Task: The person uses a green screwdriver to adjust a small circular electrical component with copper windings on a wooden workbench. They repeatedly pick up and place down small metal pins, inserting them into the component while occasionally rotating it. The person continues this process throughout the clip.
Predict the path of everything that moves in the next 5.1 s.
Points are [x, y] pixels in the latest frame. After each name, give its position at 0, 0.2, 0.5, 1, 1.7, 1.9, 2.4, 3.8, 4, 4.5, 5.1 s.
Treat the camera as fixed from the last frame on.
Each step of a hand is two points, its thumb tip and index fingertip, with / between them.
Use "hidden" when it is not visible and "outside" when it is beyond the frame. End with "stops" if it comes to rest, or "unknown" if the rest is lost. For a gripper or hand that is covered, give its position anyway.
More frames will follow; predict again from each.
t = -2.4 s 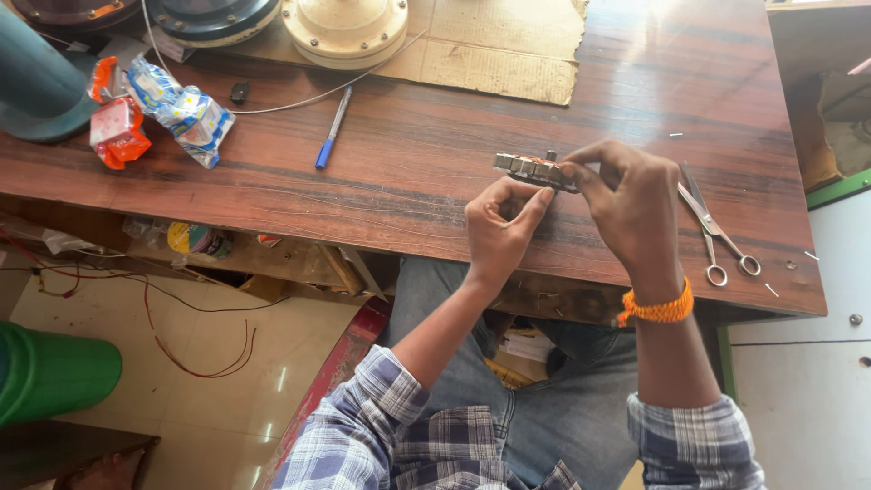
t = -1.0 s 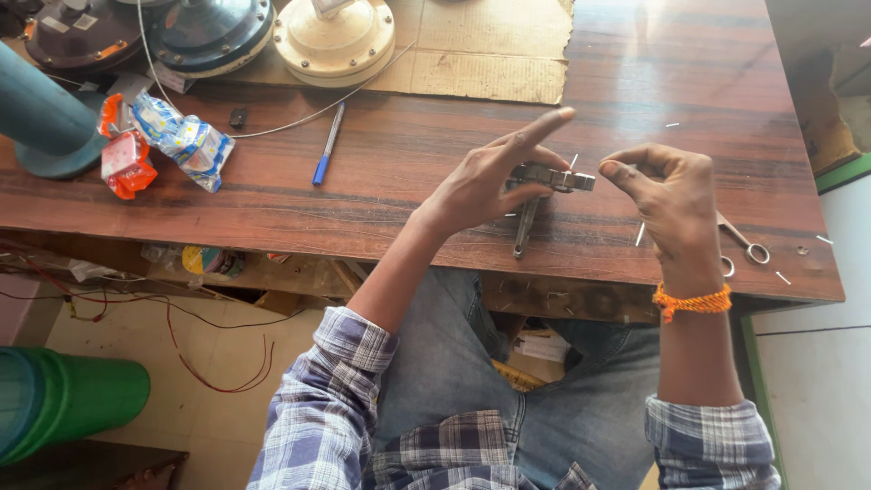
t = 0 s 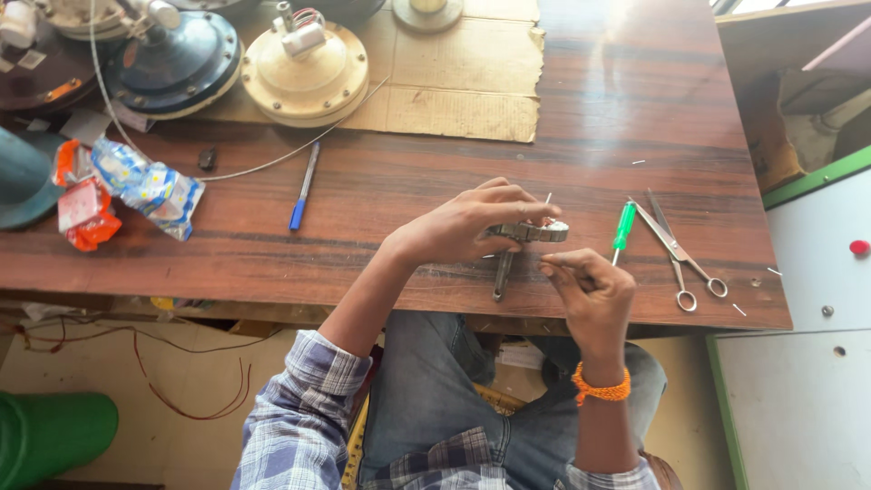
left hand: [518, 251]/[562, 205] [512, 256]/[556, 224] [510, 261]/[554, 213] [506, 261]/[546, 217] [500, 292]/[521, 278] [509, 275]/[509, 267] [504, 250]/[506, 250] [516, 251]/[534, 189] [512, 253]/[536, 225] [510, 256]/[506, 256] [512, 245]/[512, 244]
right hand: [546, 264]/[549, 259] [540, 274]/[546, 270] [544, 280]/[550, 278] [536, 291]/[531, 287] [524, 306]/[525, 296] [543, 296]/[546, 289] [526, 192]/[531, 189] [529, 271]/[528, 265] [518, 273]/[517, 267] [541, 245]/[546, 241] [556, 192]/[561, 189]

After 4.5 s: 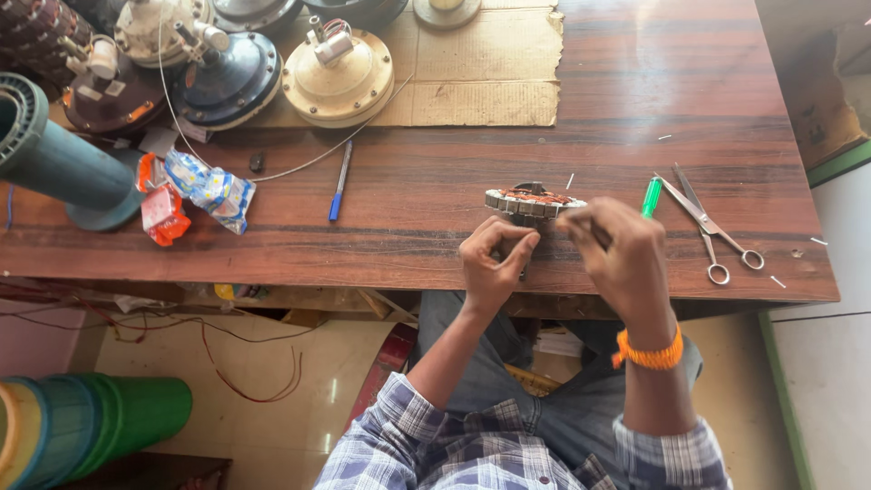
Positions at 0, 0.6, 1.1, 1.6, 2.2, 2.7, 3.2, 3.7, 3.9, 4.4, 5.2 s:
left hand: [535, 236]/[532, 236] [536, 225]/[537, 224] [547, 232]/[554, 163] [545, 231]/[547, 168] [544, 228]/[549, 171] [544, 246]/[537, 238] [529, 227]/[531, 229] [546, 236]/[537, 198] [547, 230]/[560, 172] [539, 227]/[545, 173] [535, 234]/[529, 231]
right hand: [563, 221]/[569, 218] [579, 171]/[584, 168] [593, 214]/[598, 208] [582, 216]/[587, 212] [547, 248]/[548, 247] [565, 252]/[568, 249] [549, 184]/[549, 180] [581, 187]/[585, 186] [590, 195]/[595, 191] [553, 239]/[554, 235] [563, 238]/[566, 237]

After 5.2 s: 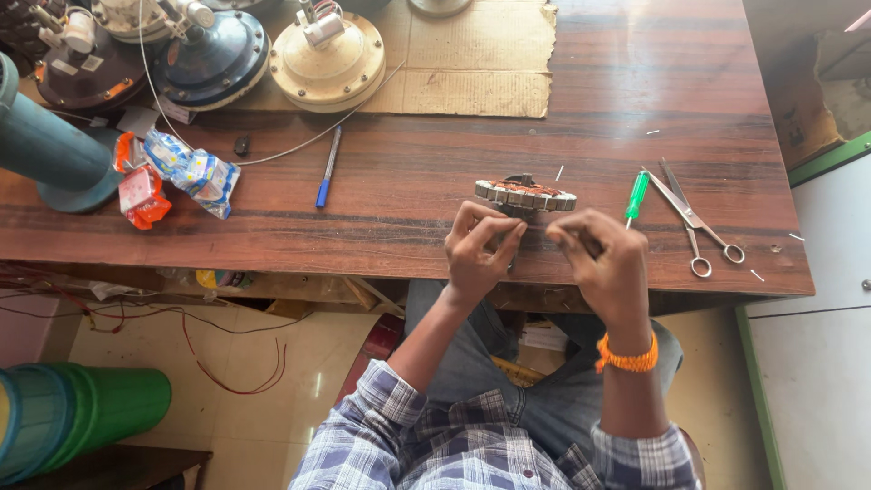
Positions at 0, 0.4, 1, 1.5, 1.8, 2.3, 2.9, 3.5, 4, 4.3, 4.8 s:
green-handled screwdriver: [633, 212] [633, 212] [633, 212] [633, 212] [633, 212] [633, 212] [633, 212] [633, 212] [633, 212] [642, 194] [645, 224]
left hand: [525, 225]/[519, 222] [525, 211]/[522, 215] [543, 224]/[545, 147] [534, 226]/[556, 142] [532, 220]/[561, 184] [527, 237]/[527, 229] [522, 214]/[520, 217] [532, 231]/[530, 169] [527, 236]/[498, 172] [527, 233]/[509, 177] [534, 234]/[544, 186]
right hand: [553, 229]/[556, 228] [539, 165]/[541, 162] [576, 195]/[582, 190] [558, 214]/[565, 209] [549, 227]/[548, 218] [537, 252]/[539, 251] [537, 163]/[543, 161] [578, 190]/[582, 191] [646, 201]/[660, 196] [638, 204]/[653, 183] [616, 234]/[618, 215]

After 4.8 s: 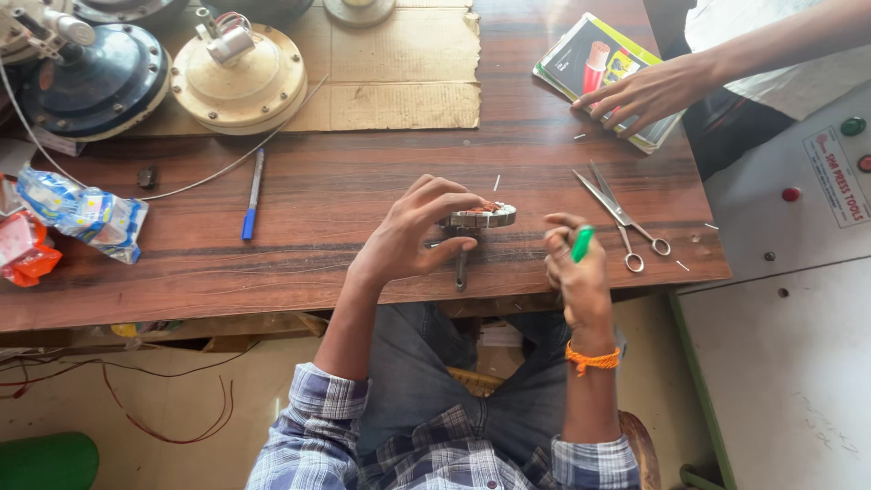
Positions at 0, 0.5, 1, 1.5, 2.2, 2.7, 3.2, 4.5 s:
green-handled screwdriver: [577, 255] [583, 219] [545, 253] [521, 299] [607, 340] [597, 279] [465, 178] [461, 192]
right hand: [555, 238]/[555, 219] [547, 209]/[537, 214] [505, 251]/[502, 244] [498, 278]/[494, 268] [590, 341]/[597, 330] [611, 299]/[608, 279] [541, 223]/[563, 198] [499, 234]/[509, 209]

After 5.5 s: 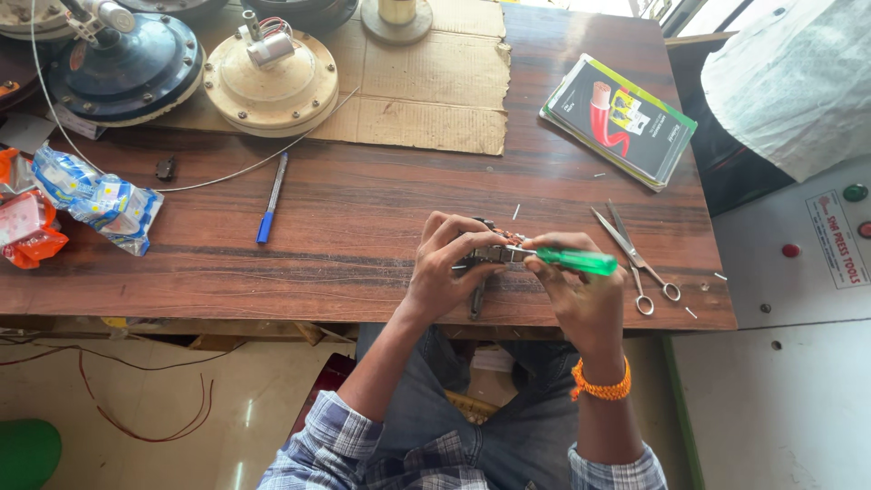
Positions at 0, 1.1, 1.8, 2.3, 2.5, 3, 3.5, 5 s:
green-handled screwdriver: [558, 257] [559, 294] [517, 312] [577, 267] [565, 257] stops
left hand: [502, 267]/[501, 238] [492, 266]/[492, 237] [485, 264]/[492, 235] [493, 273]/[489, 220] [488, 269]/[489, 227] [479, 268]/[476, 240] [487, 270]/[485, 243] [490, 268]/[490, 242]
right hand: [528, 257]/[537, 241] [521, 288]/[530, 271] [490, 294]/[502, 274] [555, 268]/[573, 252] [555, 266]/[573, 250] [563, 263]/[567, 264] [564, 266]/[567, 273] [572, 265]/[573, 270]

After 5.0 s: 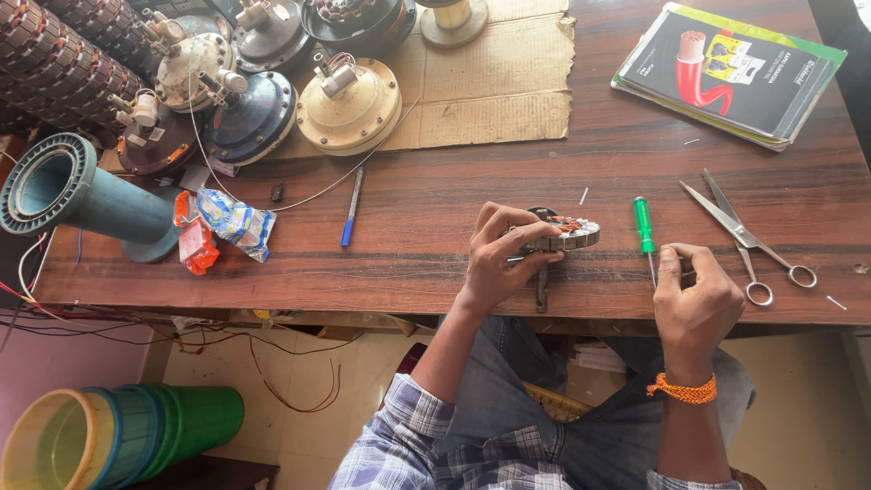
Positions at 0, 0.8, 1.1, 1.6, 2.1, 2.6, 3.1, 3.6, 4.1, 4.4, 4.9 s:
left hand: [560, 255]/[556, 229] [556, 251]/[548, 228] [562, 256]/[550, 218] [563, 254]/[555, 226] [562, 256]/[560, 226] [566, 258]/[565, 229] [549, 258]/[537, 195] [523, 273]/[511, 240] [534, 284]/[559, 268] [555, 268]/[570, 253] [563, 252]/[560, 250]
right hand: [667, 248]/[671, 253] [670, 247]/[674, 253] [669, 247]/[674, 252] [669, 248]/[673, 254] [670, 248]/[675, 249] [673, 247]/[678, 249] [674, 249]/[677, 249] [662, 267]/[662, 265] [560, 263]/[565, 256] [596, 282]/[591, 278] [566, 225]/[572, 220]

